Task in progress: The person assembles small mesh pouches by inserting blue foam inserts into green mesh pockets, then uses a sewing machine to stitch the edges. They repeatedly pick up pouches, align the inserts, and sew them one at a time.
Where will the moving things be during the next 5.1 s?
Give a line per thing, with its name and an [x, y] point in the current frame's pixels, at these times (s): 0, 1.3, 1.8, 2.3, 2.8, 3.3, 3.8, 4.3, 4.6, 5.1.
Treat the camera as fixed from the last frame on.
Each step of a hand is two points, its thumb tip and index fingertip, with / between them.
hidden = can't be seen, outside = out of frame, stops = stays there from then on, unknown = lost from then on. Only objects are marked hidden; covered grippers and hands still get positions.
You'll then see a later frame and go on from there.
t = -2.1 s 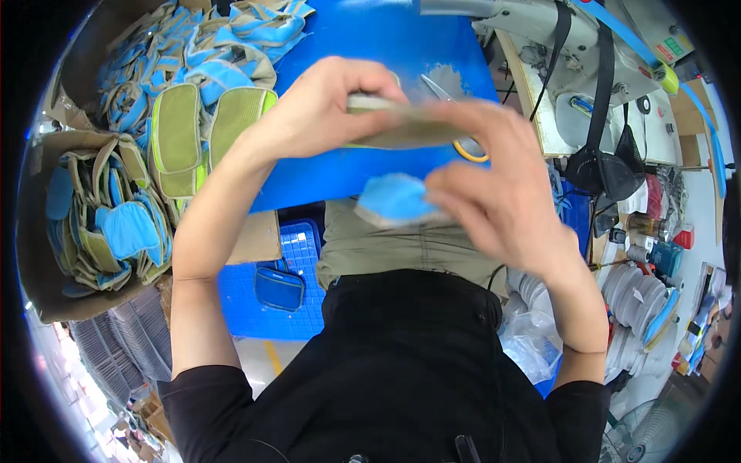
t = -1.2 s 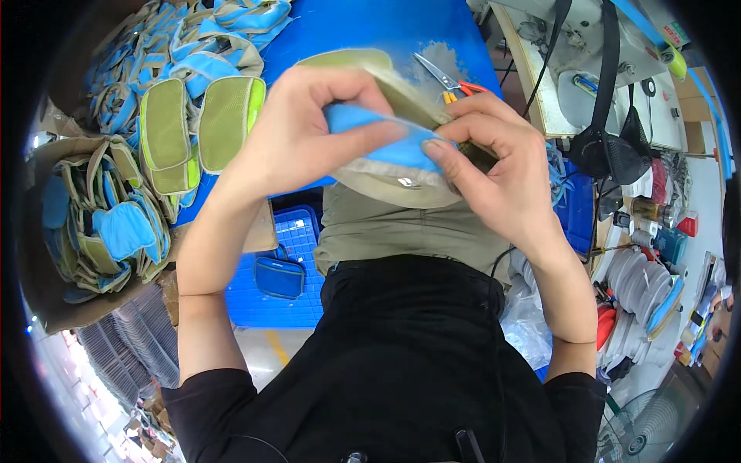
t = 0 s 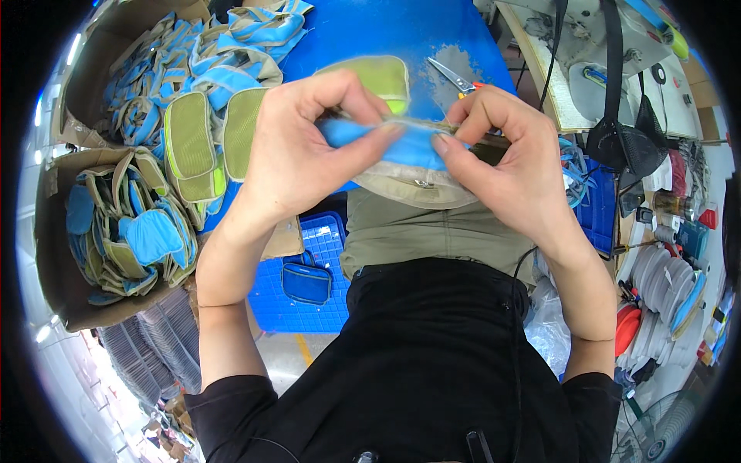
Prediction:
blue and beige zippered fabric loop: [403, 156] [388, 125] [397, 126] [407, 121] [424, 126] [418, 125] [416, 153] [409, 181] [427, 191] [406, 195]
green mesh pouch panel: [446, 133] [389, 103] [395, 113] [429, 114] [471, 111] [472, 110] [419, 143] [398, 197] [417, 208] [385, 203]
left hand: [386, 134]/[368, 131] [406, 147]/[407, 139] [417, 179]/[401, 168] [402, 201]/[401, 190] [384, 226]/[384, 212] [371, 227]/[368, 217] [380, 159]/[358, 125] [376, 111]/[371, 90] [395, 115]/[402, 97] [388, 137]/[396, 117]
right hand: [446, 146]/[465, 142] [413, 95]/[408, 96] [426, 92]/[416, 95] [497, 89]/[465, 76] [547, 117]/[513, 94] [553, 120]/[515, 94] [467, 158]/[456, 151] [451, 200]/[453, 198] [476, 209]/[467, 203] [444, 222]/[423, 193]

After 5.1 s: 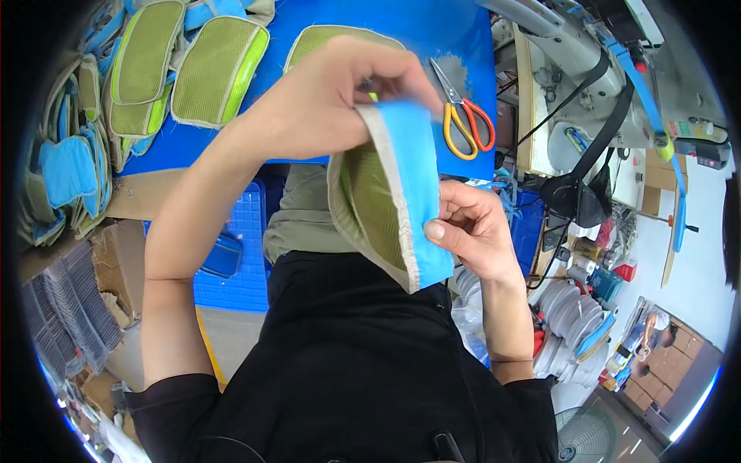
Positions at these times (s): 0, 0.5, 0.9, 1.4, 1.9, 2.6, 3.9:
blue and beige zippered fabric loop: [403, 194] [432, 209] [425, 204] [407, 210] [372, 242] [381, 236] [366, 250]
green mesh pouch panel: [376, 197] [413, 224] [422, 216] [379, 221] [401, 214] [392, 204] [379, 226]
left hand: [410, 129]/[427, 113] [408, 136]/[414, 126] [389, 145]/[400, 139] [397, 151]/[430, 131] [361, 225]/[369, 192] [370, 242]/[384, 222] [362, 229]/[353, 214]
right hand: [429, 231]/[413, 196] [487, 235]/[449, 203] [502, 221]/[465, 192] [429, 236]/[410, 210] [425, 271]/[405, 246] [416, 263]/[407, 234] [409, 271]/[398, 252]

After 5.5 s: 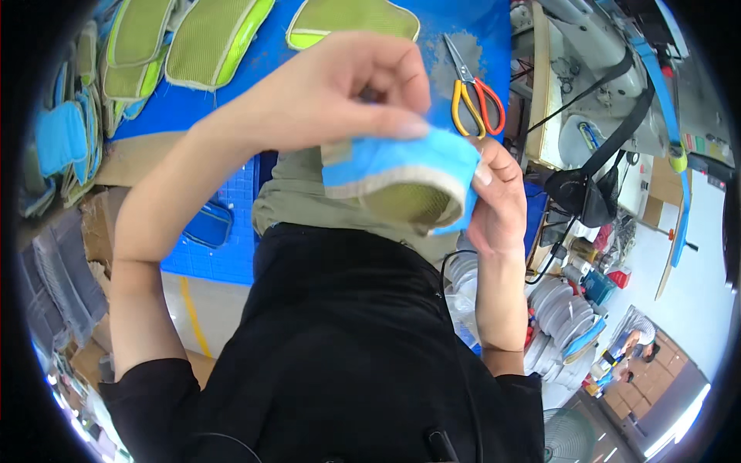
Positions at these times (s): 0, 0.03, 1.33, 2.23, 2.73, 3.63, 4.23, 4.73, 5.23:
blue and beige zippered fabric loop: [405, 174] [406, 176] [434, 157] [438, 134] [392, 111] [362, 98] [392, 149] [370, 106] [355, 88]
green mesh pouch panel: [411, 199] [415, 203] [428, 208] [419, 205] [401, 101] [386, 105] [380, 109] stops
left hand: [423, 136]/[413, 113] [418, 146]/[409, 119] [428, 149]/[444, 120] [440, 107]/[437, 79] [358, 100]/[360, 91] [341, 81]/[351, 44] [381, 113]/[396, 75] outside outside
right hand: [480, 168]/[470, 167] [473, 173]/[472, 177] [510, 173]/[481, 153] [508, 153]/[481, 133] [420, 95]/[399, 81] [437, 131]/[449, 84] [376, 157]/[379, 155] [385, 106]/[394, 99] [373, 90]/[384, 84]

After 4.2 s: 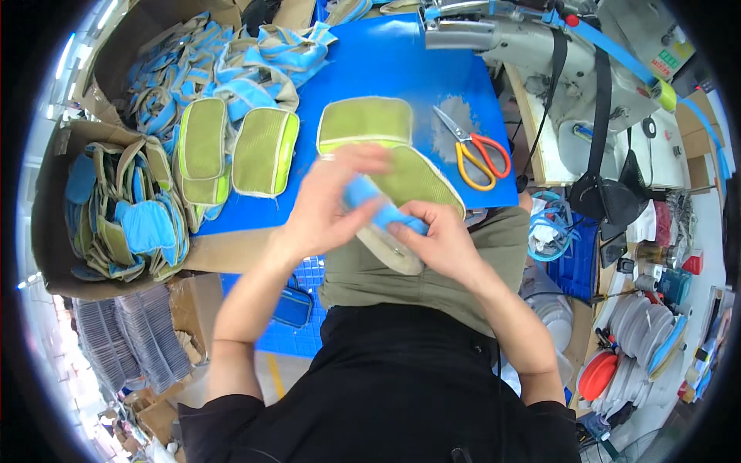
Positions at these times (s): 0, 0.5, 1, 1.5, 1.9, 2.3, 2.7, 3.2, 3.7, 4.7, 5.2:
blue and beige zippered fabric loop: [382, 220] [384, 192] [370, 181] [368, 180] [366, 183] [358, 161] [351, 152] stops
scissors with red and yellow handles: [464, 138] [464, 138] [464, 138] [464, 138] [464, 138] [464, 138] [469, 148] [488, 96] [458, 80] [457, 79] [456, 71]
left hand: [378, 196]/[378, 166] [447, 34]/[424, 16] [439, 33]/[428, 29] [432, 25]/[423, 20] [438, 25]/[424, 22] [431, 27]/[427, 22] [382, 62]/[374, 46] [424, 2]/[441, 1] [399, 5]/[426, 1] [433, 24]/[427, 12] [434, 20]/[425, 7]
right hand: [393, 229]/[399, 227] [403, 186]/[409, 178] [391, 175]/[398, 168] [392, 175]/[397, 167] [391, 175]/[396, 166] [383, 131]/[389, 119] [490, 182]/[494, 143] [493, 115]/[482, 84] [422, 106]/[461, 65] [437, 93]/[450, 71] [477, 77]/[434, 69]

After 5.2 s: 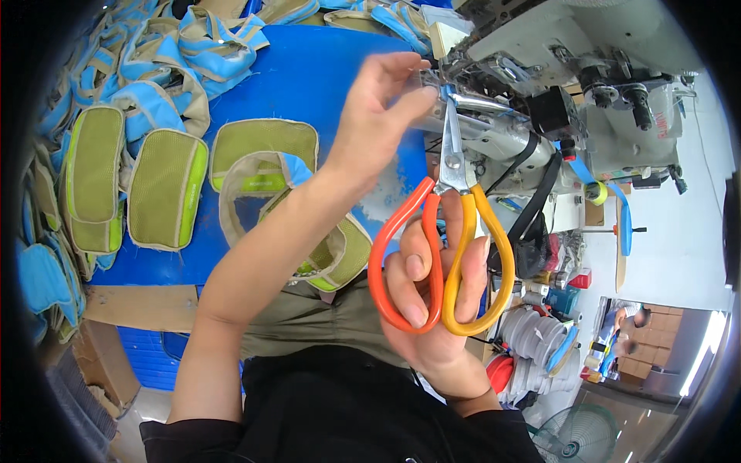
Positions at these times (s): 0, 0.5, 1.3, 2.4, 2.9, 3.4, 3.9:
blue and beige zippered fabric loop: [278, 215] [278, 215] [281, 224] [348, 271] [369, 167] [393, 142] [399, 131]
scissors with red and yellow handles: [453, 183] [469, 187] [392, 196] stops
left hand: [435, 94]/[422, 64] [417, 90]/[414, 55] [264, 176]/[273, 159] [378, 202]/[388, 208] [419, 78]/[431, 58] [416, 83]/[424, 91] [399, 67]/[410, 75]
right hand: [498, 234]/[439, 184] [502, 233]/[444, 179] [389, 225]/[398, 200] [378, 231]/[377, 219] [606, 236]/[610, 225] [679, 164]/[681, 158] [667, 137]/[658, 134]

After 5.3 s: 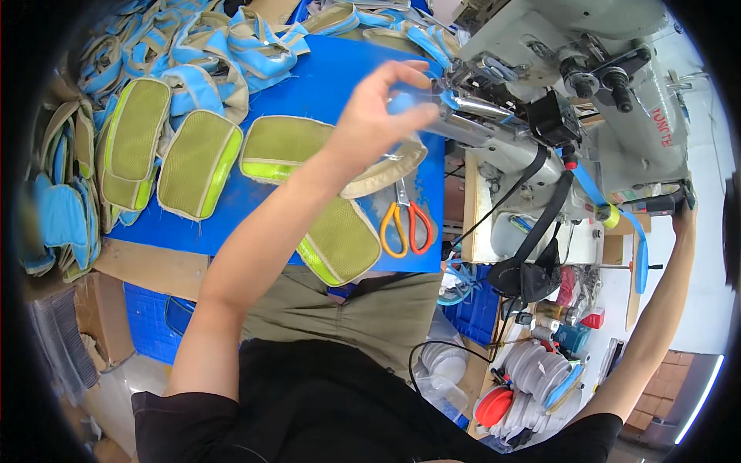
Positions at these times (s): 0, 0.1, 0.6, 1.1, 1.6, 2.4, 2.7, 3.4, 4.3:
blue and beige zippered fabric loop: [388, 150] [388, 152] [388, 162] [388, 164] [366, 219] [285, 256] [276, 248] [324, 229] [284, 272]
left hand: [439, 109]/[427, 87] [445, 112]/[431, 94] [444, 103]/[430, 103] [439, 108]/[427, 99] [384, 238]/[398, 220] [236, 255]/[224, 233] [226, 240]/[209, 213] [257, 212]/[256, 188] [291, 273]/[283, 262]
right hand: [689, 176]/[677, 169] [688, 174]/[676, 169] [689, 176]/[680, 169] [688, 173]/[677, 167] [478, 250]/[482, 191] [331, 277]/[340, 275] [329, 270]/[336, 268] [454, 218]/[444, 229] [309, 278]/[313, 273]

